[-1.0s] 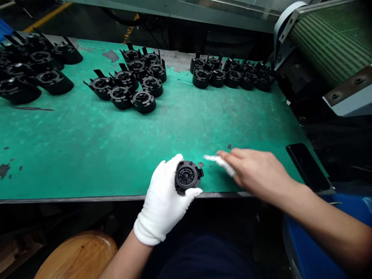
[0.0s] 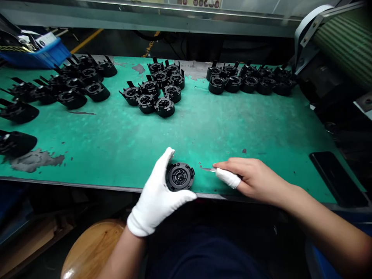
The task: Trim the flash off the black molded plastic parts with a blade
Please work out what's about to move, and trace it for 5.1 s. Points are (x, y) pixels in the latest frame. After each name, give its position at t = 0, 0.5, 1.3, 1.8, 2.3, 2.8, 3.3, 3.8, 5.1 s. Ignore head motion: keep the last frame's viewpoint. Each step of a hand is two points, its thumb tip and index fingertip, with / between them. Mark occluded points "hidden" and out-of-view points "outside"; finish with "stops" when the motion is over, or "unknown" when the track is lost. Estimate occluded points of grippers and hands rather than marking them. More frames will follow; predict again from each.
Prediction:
slim metal trimming knife: (216, 170) (205, 168) (188, 165) (200, 152) (202, 172) (200, 171) (201, 170) (201, 170) (203, 171)
left hand: (191, 189)/(168, 150) (194, 184)/(175, 156) (194, 186)/(177, 162) (193, 186)/(173, 157) (190, 185)/(178, 154) (192, 186)/(179, 155) (198, 182)/(181, 154) (197, 180)/(181, 155) (195, 193)/(186, 150)
right hand: (225, 177)/(213, 170) (224, 161)/(212, 156) (204, 172)/(188, 163) (213, 161)/(199, 152) (212, 176)/(201, 169) (211, 173)/(201, 167) (210, 172)/(201, 168) (213, 173)/(201, 167) (212, 177)/(203, 171)

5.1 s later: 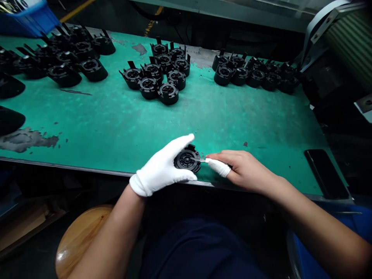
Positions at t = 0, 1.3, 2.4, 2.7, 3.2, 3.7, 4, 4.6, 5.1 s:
slim metal trimming knife: (206, 160) (201, 162) (201, 167) (202, 163) (205, 161) (203, 155) (203, 152) (207, 162) (206, 167)
left hand: (198, 180)/(190, 138) (205, 171)/(182, 140) (206, 171)/(183, 139) (206, 173)/(182, 140) (206, 173)/(184, 143) (203, 173)/(185, 154) (203, 173)/(184, 147) stops
right hand: (214, 166)/(205, 160) (215, 166)/(203, 159) (218, 175)/(208, 176) (219, 170)/(209, 172) (224, 169)/(216, 169) (216, 158)/(203, 153) (217, 154)/(204, 151) (227, 170)/(209, 161) (224, 175)/(207, 165)

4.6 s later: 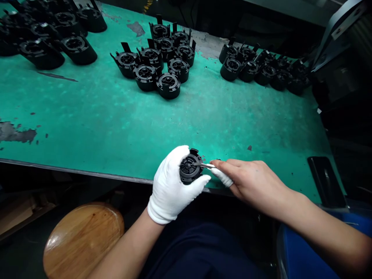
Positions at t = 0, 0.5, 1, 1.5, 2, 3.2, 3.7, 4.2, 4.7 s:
round black molded plastic part: (190, 167) (192, 167) (199, 168) (201, 167) (201, 168) (204, 166) stops
slim metal trimming knife: (209, 167) (207, 172) (210, 143) (220, 169) (218, 175) (222, 163) (223, 166) (222, 173) (221, 168)
left hand: (203, 178)/(188, 152) (206, 178)/(189, 152) (212, 205)/(189, 174) (217, 182)/(200, 151) (218, 182)/(201, 157) (221, 181)/(198, 148) stops
right hand: (230, 178)/(211, 165) (227, 182)/(208, 170) (217, 159)/(206, 149) (241, 184)/(220, 168) (237, 190)/(219, 175) (235, 172)/(222, 164) (236, 175)/(222, 167) (235, 188)/(220, 176) (234, 177)/(221, 165)

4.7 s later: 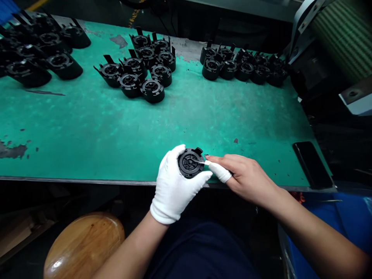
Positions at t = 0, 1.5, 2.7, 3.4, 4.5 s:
slim metal trimming knife: (208, 163) (212, 171) (205, 158) (211, 175) (207, 173)
left hand: (207, 173)/(184, 147) (207, 169)/(187, 158) (196, 176)/(192, 144) (207, 179)/(186, 149) (207, 178)/(187, 148)
right hand: (220, 170)/(207, 159) (226, 177)/(213, 167) (218, 161)/(207, 155) (228, 183)/(211, 175) (223, 183)/(209, 181)

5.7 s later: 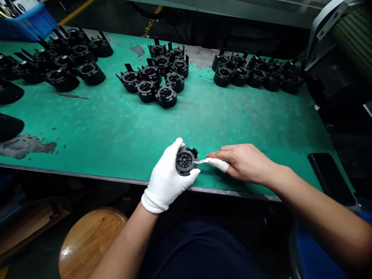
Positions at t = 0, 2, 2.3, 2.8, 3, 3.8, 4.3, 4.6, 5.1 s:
round black molded plastic part: (185, 161) hidden hidden (196, 161) (196, 163) (198, 161) (193, 162) (188, 163) (187, 162)
slim metal trimming knife: (206, 160) hidden (227, 168) (214, 168) (213, 170) (212, 169) (216, 165) (198, 188) (196, 205)

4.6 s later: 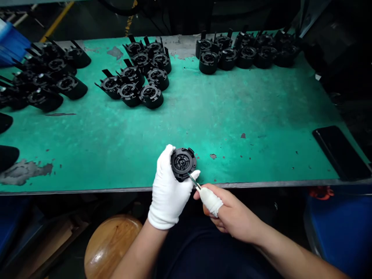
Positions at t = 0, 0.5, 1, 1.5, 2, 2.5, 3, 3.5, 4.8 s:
round black molded plastic part: (183, 164) (182, 163) (176, 162) (181, 158) (181, 156) (181, 157) (187, 188) (191, 189) (191, 187)
slim metal trimming knife: (198, 187) (196, 205) (237, 167) (205, 159) (212, 139) (213, 143) (218, 190) (207, 192) (207, 195)
left hand: (196, 171)/(170, 146) (197, 170)/(170, 151) (164, 171)/(149, 142) (197, 163)/(168, 139) (195, 161)/(170, 139) (196, 163)/(172, 141) (165, 181)/(175, 160) (185, 180)/(184, 175) (185, 182)/(182, 177)
right hand: (204, 201)/(195, 196) (191, 199)/(189, 208) (238, 166)/(228, 169) (213, 161)/(204, 156) (225, 145)/(214, 138) (222, 149)/(212, 141) (194, 207)/(192, 178) (213, 194)/(201, 200) (198, 208)/(195, 184)

